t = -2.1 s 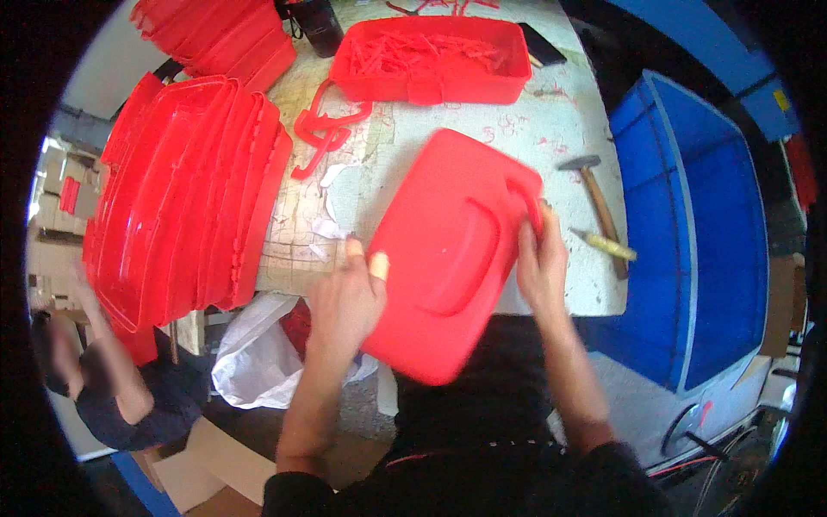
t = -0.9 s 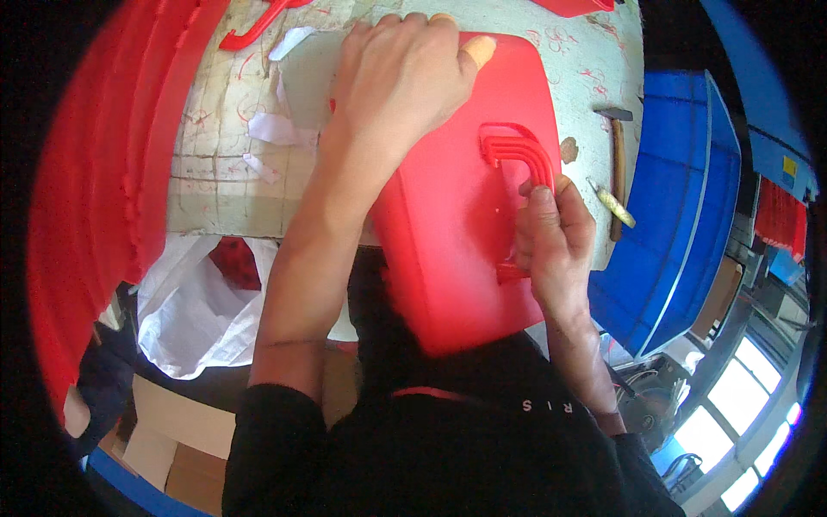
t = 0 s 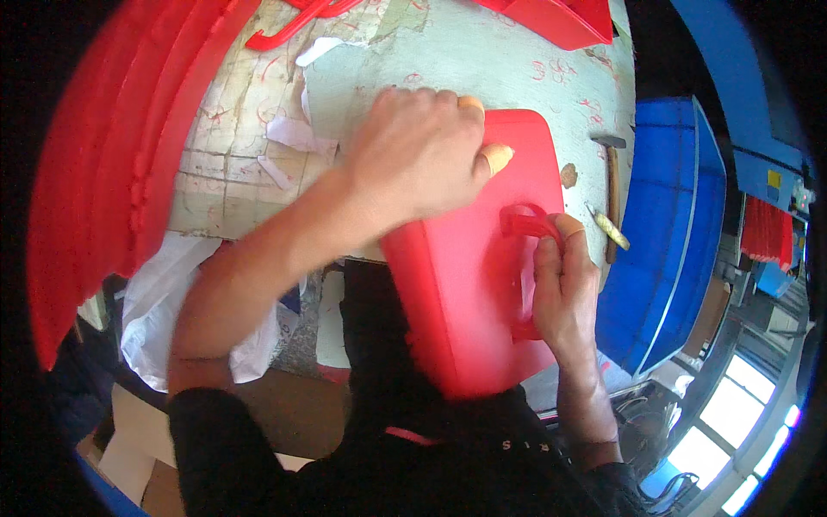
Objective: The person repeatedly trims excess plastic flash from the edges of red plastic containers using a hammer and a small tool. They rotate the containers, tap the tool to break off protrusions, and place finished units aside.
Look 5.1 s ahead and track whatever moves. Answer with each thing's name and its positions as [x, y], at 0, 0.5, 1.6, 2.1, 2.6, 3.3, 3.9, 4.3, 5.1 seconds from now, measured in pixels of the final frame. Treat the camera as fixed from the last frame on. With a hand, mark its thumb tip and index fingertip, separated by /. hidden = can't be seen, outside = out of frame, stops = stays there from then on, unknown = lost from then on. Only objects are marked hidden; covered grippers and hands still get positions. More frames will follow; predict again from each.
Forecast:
red plastic toolbox lid: [476, 258] [477, 226] [478, 233] [471, 284] [495, 293] [488, 289] [487, 291] [474, 288] hidden
red plastic handle: [540, 252] [534, 222] [500, 201] [454, 266] [516, 314] [526, 321] [525, 324] [514, 323] hidden
yellow-handled trimming knife: [609, 227] [609, 227] [607, 217] [618, 242] [647, 246] [539, 317] [536, 307] [528, 329] [582, 157]
left hand: [488, 144]/[450, 120] [478, 152]/[469, 101] [540, 132]/[514, 118] [437, 216]/[426, 205] [474, 315]/[448, 242] [477, 346]/[447, 275] [473, 351]/[447, 280] [453, 349]/[432, 279] unknown
right hand: [548, 243]/[552, 219] [527, 223]/[535, 196] [589, 218]/[593, 212] [613, 246]/[612, 235] [643, 237]/[626, 229] [529, 318]/[527, 322] [533, 311]/[532, 316] [523, 335]/[525, 337] [551, 242]/[579, 214]

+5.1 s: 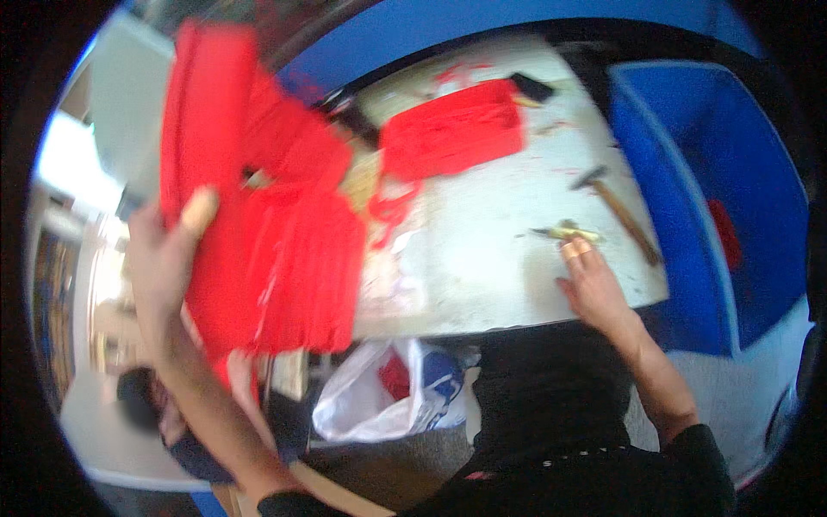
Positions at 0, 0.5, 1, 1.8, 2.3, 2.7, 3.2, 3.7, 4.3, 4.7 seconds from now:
red plastic toolbox lid: [209, 168] [231, 234] [244, 266] stops
red plastic toolbox lid: [724, 233] [703, 239] [729, 240] [733, 154] [723, 83] [496, 281] [474, 316] [511, 270] [503, 280] [503, 264]
left hand: [198, 219]/[196, 210] [241, 248]/[225, 237] [480, 322]/[481, 308] [580, 395]/[591, 385] [504, 290]/[499, 254] [368, 281]/[389, 269] [353, 334]/[355, 308] [584, 345]/[587, 322] [488, 329]/[471, 315] [461, 241]/[461, 214]
right hand: [566, 281]/[568, 249] [686, 246]/[695, 241] [698, 258]/[708, 251] [696, 209]/[702, 208] unknown

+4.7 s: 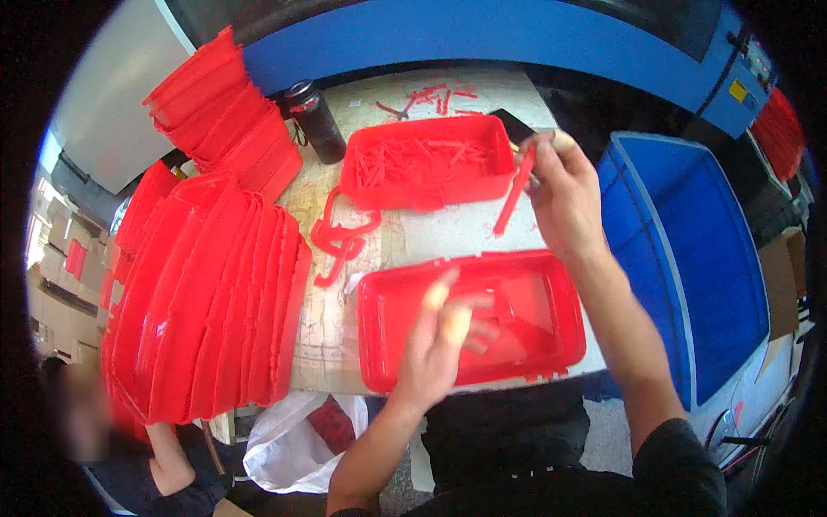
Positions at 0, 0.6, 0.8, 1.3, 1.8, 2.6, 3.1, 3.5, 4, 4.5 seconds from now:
red plastic toolbox lid: [470, 321] [470, 321] [474, 327] [465, 365] [494, 365] [496, 371] stops
small red plastic strip: [514, 191] [653, 308] [645, 360] [604, 324] hidden hidden hidden hidden hidden hidden
left hand: [459, 311]/[453, 273] [547, 295]/[570, 274] [544, 279]/[564, 262] [431, 259]/[424, 250] [461, 291]/[452, 265] [469, 290]/[455, 281] [472, 287]/[451, 278] [467, 286]/[452, 278] [463, 284]/[454, 279] [463, 277]/[455, 271]
right hand: [543, 137]/[530, 141] [647, 317]/[635, 304] [642, 362]/[631, 358] [606, 324]/[595, 340] [484, 272]/[491, 268] [486, 286]/[495, 282] [487, 283]/[498, 285] [487, 285]/[495, 285] [489, 288]/[496, 284] [491, 277]/[495, 279]

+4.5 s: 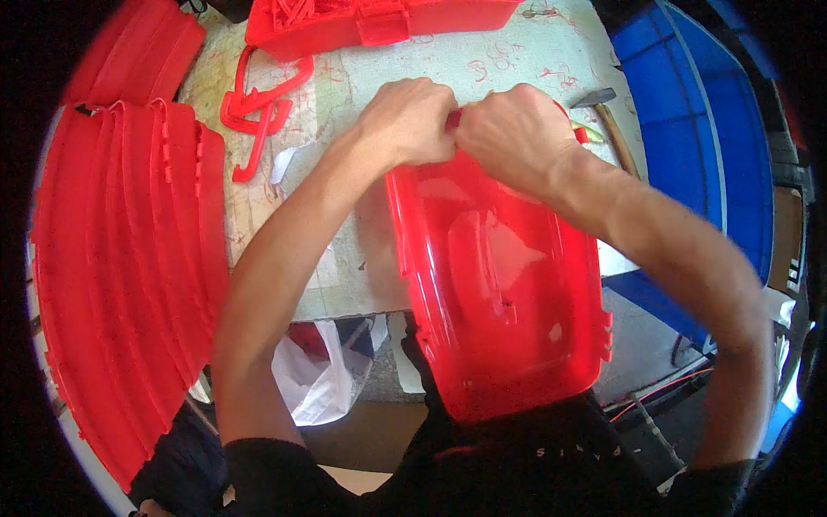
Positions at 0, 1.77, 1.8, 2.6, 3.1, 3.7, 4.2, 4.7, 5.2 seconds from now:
red plastic toolbox lid: [498, 265] [523, 276] [523, 276] [448, 177] [430, 278] [480, 288] stops
small red plastic strip: hidden outside [561, 8] [676, 275] [616, 217] hidden hidden hidden hidden
pair of red plastic strips: hidden [457, 15] [486, 11] [401, 74] [379, 94] stops
left hand: [444, 136]/[431, 127] [445, 46]/outside [481, 60]/[468, 6] [535, 116]/[532, 90] [359, 175]/[348, 131] [463, 168]/[449, 139] [471, 169]/[444, 154] [479, 167]/[439, 150] [467, 154]/[441, 143]
right hand: [487, 137]/[493, 140] outside outside/[523, 4] [686, 270]/[662, 278] [621, 225]/[609, 229] [496, 162]/[506, 159] [495, 162]/[511, 162] [499, 154]/[512, 153] [504, 151]/[515, 154]

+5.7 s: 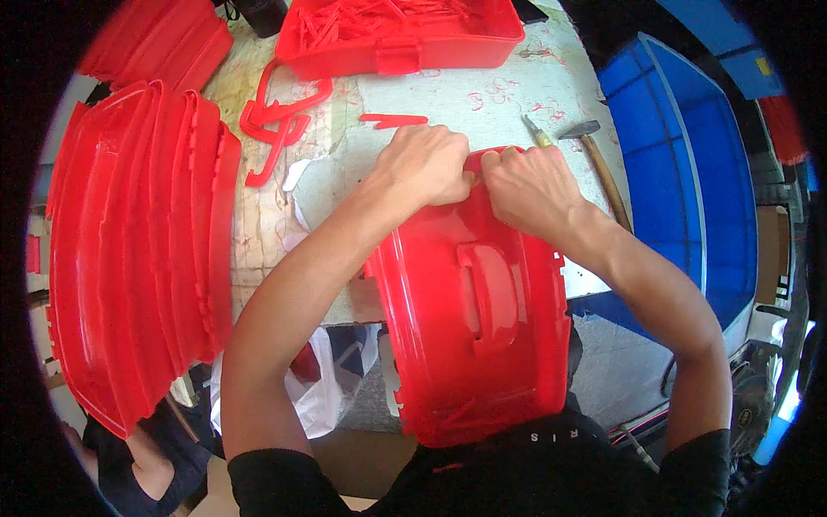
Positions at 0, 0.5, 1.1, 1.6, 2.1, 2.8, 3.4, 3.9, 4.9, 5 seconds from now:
yellow-handled trimming knife: [539, 134] [539, 134] [539, 134] [539, 134] [539, 134] [584, 220] [553, 230] [555, 273] [581, 209] [582, 212]
red plastic toolbox lid: [472, 300] [473, 297] [476, 293] [472, 293] [444, 299] [436, 254] stops
left hand: [460, 181]/[439, 168] [456, 171]/[438, 161] [446, 166]/[435, 161] [444, 169]/[435, 163] [427, 161]/[442, 155] [347, 199]/[331, 158] [497, 180]/[477, 165] [495, 177]/[469, 154] [494, 163]/[479, 157] [491, 161]/[481, 153]
right hand: [502, 177]/[509, 180] [493, 174]/[498, 175] [486, 161]/[490, 167] [480, 166]/[492, 170] [432, 231]/[416, 204] [595, 224]/[580, 223] [564, 226]/[544, 243] [563, 278]/[552, 295] [593, 216]/[595, 222] [593, 219]/[598, 225]

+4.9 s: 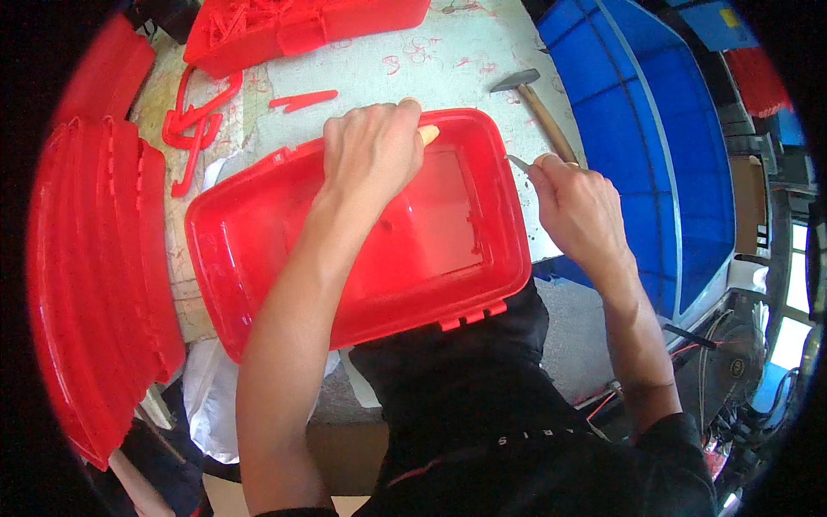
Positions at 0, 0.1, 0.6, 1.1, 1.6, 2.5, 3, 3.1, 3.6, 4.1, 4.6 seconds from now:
yellow-handled trimming knife: [522, 165] [524, 168] [537, 224] [559, 316] [553, 278] [481, 141] [483, 154] [485, 162] [499, 273] [523, 143] [503, 147]
red plastic toolbox lid: [364, 233] [364, 233] [370, 234] [368, 229] [322, 237] [351, 180] [356, 180] [356, 180] [353, 181] [347, 185] [350, 188]
left hand: [415, 127]/[398, 123] [411, 125]/[400, 119] [410, 124]/[400, 113] [404, 124]/[391, 110] [262, 120]/[260, 98] [388, 96]/[362, 70] [386, 94]/[359, 73] [386, 93]/[358, 73] [388, 93]/[357, 72] [395, 95]/[366, 76] [399, 89]/[371, 73]
right hand: [537, 172]/[541, 178] [537, 175]/[544, 181] [549, 231]/[559, 240] [567, 309]/[564, 315] [533, 286]/[536, 271] [489, 142]/[465, 163] [489, 151]/[474, 173] [490, 158]/[477, 181] [513, 261]/[510, 269] [494, 152]/[503, 152] [522, 153]/[516, 159]

